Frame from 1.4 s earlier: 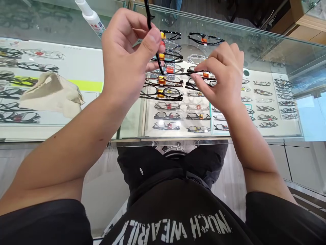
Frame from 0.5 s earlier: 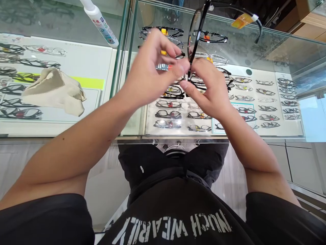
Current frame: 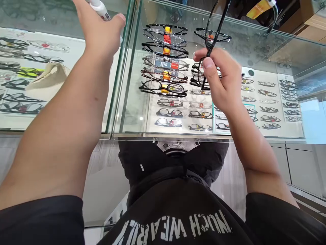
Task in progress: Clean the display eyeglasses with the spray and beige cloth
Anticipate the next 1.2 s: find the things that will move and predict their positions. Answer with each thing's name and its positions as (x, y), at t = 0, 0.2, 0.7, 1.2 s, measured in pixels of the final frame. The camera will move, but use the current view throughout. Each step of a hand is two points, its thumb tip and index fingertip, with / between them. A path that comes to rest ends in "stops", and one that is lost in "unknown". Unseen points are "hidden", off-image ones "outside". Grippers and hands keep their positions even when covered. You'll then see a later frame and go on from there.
small white spray bottle: (103, 12) (112, 18) (142, 38) (164, 51)
right hand: (211, 64)/(191, 58) (211, 62)/(191, 57) (214, 61)/(196, 55) (212, 65)/(190, 64)

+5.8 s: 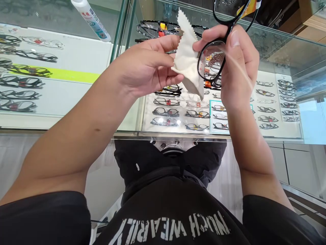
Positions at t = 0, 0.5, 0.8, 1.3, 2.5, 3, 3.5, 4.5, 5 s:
black round-framed eyeglasses with yellow tag: (228, 33) (213, 40) (213, 38) (212, 38) (211, 40) (205, 47) (204, 47) (207, 46) (200, 49)
beige cleaning cloth: (189, 59) (189, 67) (190, 74) (186, 59) (191, 65) (185, 63) (182, 61) (187, 69) (181, 65)
left hand: (181, 67)/(191, 45) (189, 64)/(191, 54) (203, 57)/(191, 71) (204, 59)/(202, 58) (203, 69)/(207, 56) (199, 40)/(202, 55) (202, 65)/(202, 49) (193, 50)/(200, 56) (200, 54)/(197, 55)
right hand: (234, 38)/(201, 42) (215, 48)/(187, 52) (219, 48)/(184, 43) (214, 47)/(186, 57) (215, 42)/(190, 52) (206, 49)/(197, 79) (206, 50)/(188, 73) (207, 43)/(188, 46) (200, 49)/(191, 73)

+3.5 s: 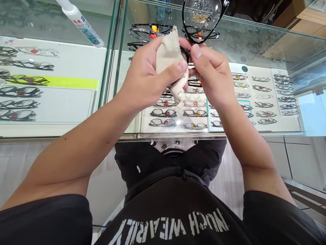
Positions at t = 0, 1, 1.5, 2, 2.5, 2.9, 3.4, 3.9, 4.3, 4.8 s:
black round-framed eyeglasses with yellow tag: (193, 46) (195, 45) (189, 49) (190, 47) (211, 31) (189, 62) (185, 73) (180, 80) (186, 71) (185, 69)
beige cleaning cloth: (171, 61) (178, 69) (171, 65) (171, 63) (173, 52) (161, 48) (162, 51) (163, 53) (166, 55) (164, 51)
left hand: (190, 64)/(191, 48) (181, 50)/(190, 56) (187, 53)/(186, 55) (192, 60)/(189, 55) (158, 17)/(175, 41) outside/(162, 23) (167, 3)/(186, 50) (177, 17)/(177, 54) (185, 50)/(185, 47) (186, 54)/(178, 56)
right hand: (194, 49)/(180, 73) (195, 42)/(177, 46) (188, 49)/(183, 73) (191, 53)/(175, 55) (214, 37)/(190, 35) (191, 64)/(179, 69) (183, 76)/(177, 84) (179, 84)/(182, 95) (186, 72)/(182, 87) (184, 73)/(181, 89)

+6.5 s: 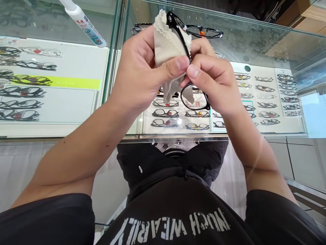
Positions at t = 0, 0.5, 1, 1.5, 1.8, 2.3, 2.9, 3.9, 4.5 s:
black round-framed eyeglasses with yellow tag: (190, 71) (197, 68) (189, 67) (199, 57) (201, 54) (186, 70) (210, 51) (246, 20) hidden
beige cleaning cloth: (170, 53) (170, 55) (162, 59) (162, 51) (162, 48) (164, 51) (163, 49) (35, 88) outside
left hand: (190, 54)/(182, 52) (189, 51)/(190, 54) outside/(164, 42) (136, 4)/(169, 19) (135, 4)/(176, 12) (140, 9)/(180, 22) (150, 6)/(173, 34) (61, 54)/(17, 43) unknown
right hand: (187, 67)/(183, 89) (195, 62)/(188, 87) (186, 59)/(179, 82) (197, 54)/(196, 73) (197, 57)/(198, 70) (181, 70)/(176, 79) (200, 48)/(204, 59) (244, 17)/(237, 40) unknown

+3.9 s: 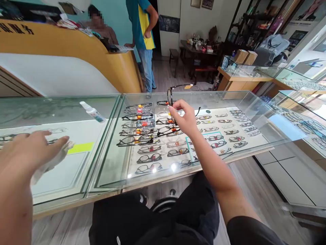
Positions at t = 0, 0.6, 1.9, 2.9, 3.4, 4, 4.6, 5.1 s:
black round-framed eyeglasses with yellow tag: (172, 106) (139, 88) (95, 38) (109, 42) (113, 45) (110, 46) (120, 52) (120, 53)
beige cleaning cloth: (51, 162) (9, 168) stops
left hand: (77, 136)/(54, 137) (129, 99)/(110, 39) (91, 66)/(44, 13) (92, 59)/(51, 26) (105, 71)/(86, 43) (100, 69)/(70, 40) (111, 73)/(71, 42) (111, 73)/(72, 41)
right hand: (169, 107)/(173, 112) (128, 80)/(149, 94) (125, 67)/(138, 38) (135, 69)/(146, 44) (133, 67)/(144, 37) (136, 68)/(145, 44) (140, 71)/(151, 53) (139, 71)/(151, 54)

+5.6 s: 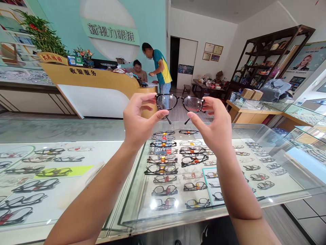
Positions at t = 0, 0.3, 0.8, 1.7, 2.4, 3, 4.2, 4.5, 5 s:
left hand: (170, 114)/(158, 96) (170, 115)/(159, 98) (172, 114)/(159, 99) (173, 115)/(159, 98) (172, 116)/(162, 99) (172, 118)/(153, 93) (176, 118)/(154, 95) stops
right hand: (189, 113)/(200, 99) (189, 113)/(201, 98) (189, 114)/(199, 101) (190, 114)/(199, 103) (190, 114)/(202, 101) (191, 113)/(201, 94) (206, 103)/(198, 98) (205, 103)/(197, 101) (204, 106)/(197, 104)

